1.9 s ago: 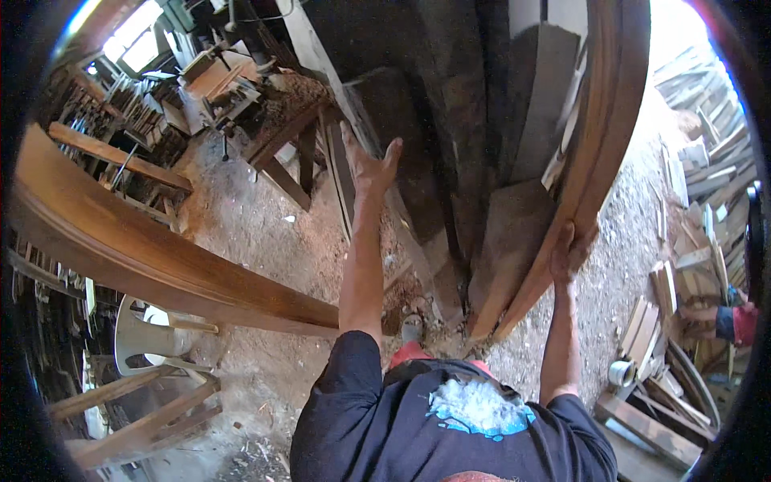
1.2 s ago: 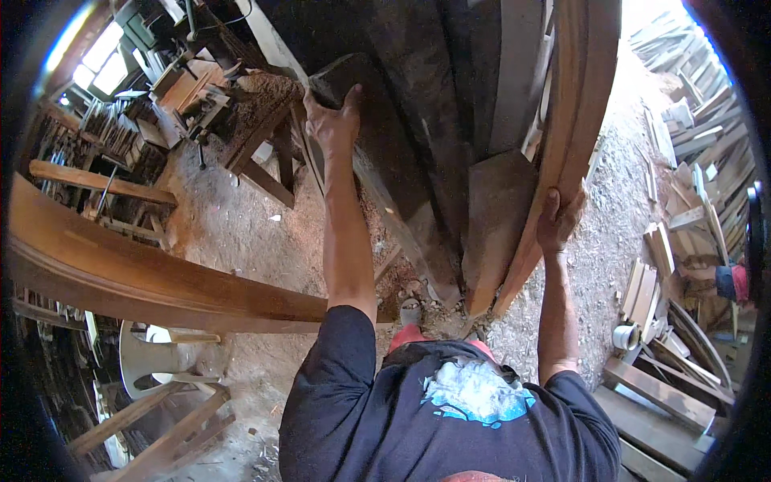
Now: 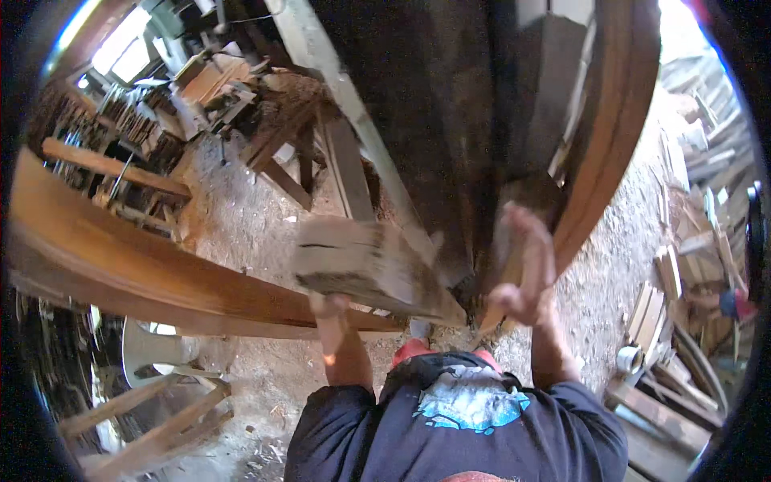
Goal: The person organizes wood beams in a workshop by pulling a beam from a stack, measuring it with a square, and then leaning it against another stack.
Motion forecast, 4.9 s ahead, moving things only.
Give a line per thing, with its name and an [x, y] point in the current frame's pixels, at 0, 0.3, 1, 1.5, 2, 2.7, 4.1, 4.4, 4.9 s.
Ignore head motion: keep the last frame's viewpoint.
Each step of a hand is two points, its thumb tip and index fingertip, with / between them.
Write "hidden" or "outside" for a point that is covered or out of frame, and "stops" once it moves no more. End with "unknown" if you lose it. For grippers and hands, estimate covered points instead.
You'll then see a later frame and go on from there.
thick weathered gray-brown wood beam: [371, 271] [482, 270] [555, 307] [564, 346] [498, 232] [541, 231] [506, 234] stops
left hand: [344, 280]/[317, 239] [443, 321]/[409, 213] [502, 329]/[493, 290] [504, 350]/[511, 308] [510, 326]/[509, 303] [544, 318]/[522, 288] [525, 263]/[487, 218] [516, 263]/[486, 223] [500, 252]/[470, 226]
right hand: [494, 302]/[528, 215] [481, 323]/[486, 266] [594, 305]/[564, 281] [574, 322]/[566, 301] [591, 300]/[562, 254] [579, 257]/[581, 245] [576, 272]/[580, 261] [569, 289]/[574, 280] [561, 324]/[564, 317]

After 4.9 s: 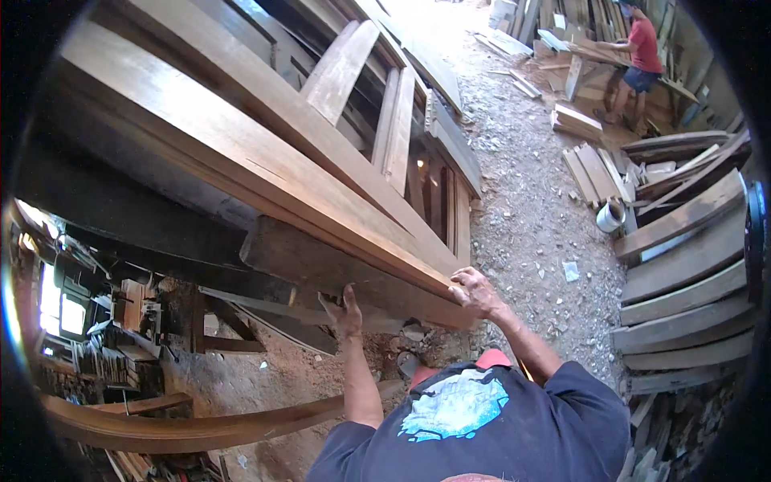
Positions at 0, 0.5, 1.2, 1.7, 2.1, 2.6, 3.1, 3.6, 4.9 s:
left hand: [349, 289]/[325, 288] [340, 289]/[321, 288] [357, 297]/[335, 294] [453, 350]/[452, 353] [489, 354]/[488, 364] [476, 195]/[488, 199] [524, 64]/[543, 74] outside outside
right hand: [453, 290]/[455, 280] [486, 313]/[487, 307] [519, 336]/[524, 338] [534, 297]/[537, 306] [590, 293]/[591, 300] [552, 180]/[551, 189] [559, 143]/[558, 146] [570, 150]/[571, 161] [521, 66]/[521, 67]

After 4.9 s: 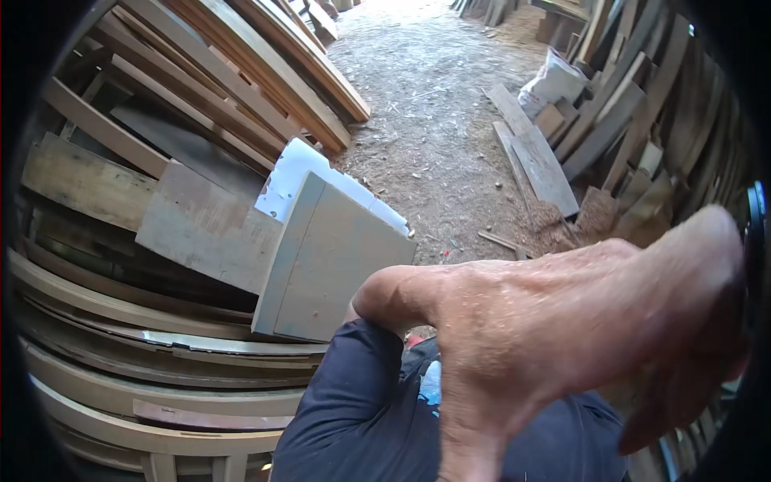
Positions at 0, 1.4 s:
left hand: [383, 474]/[418, 442] [412, 47]/[410, 44]
right hand: [516, 325]/[513, 332] [493, 160]/[495, 168]

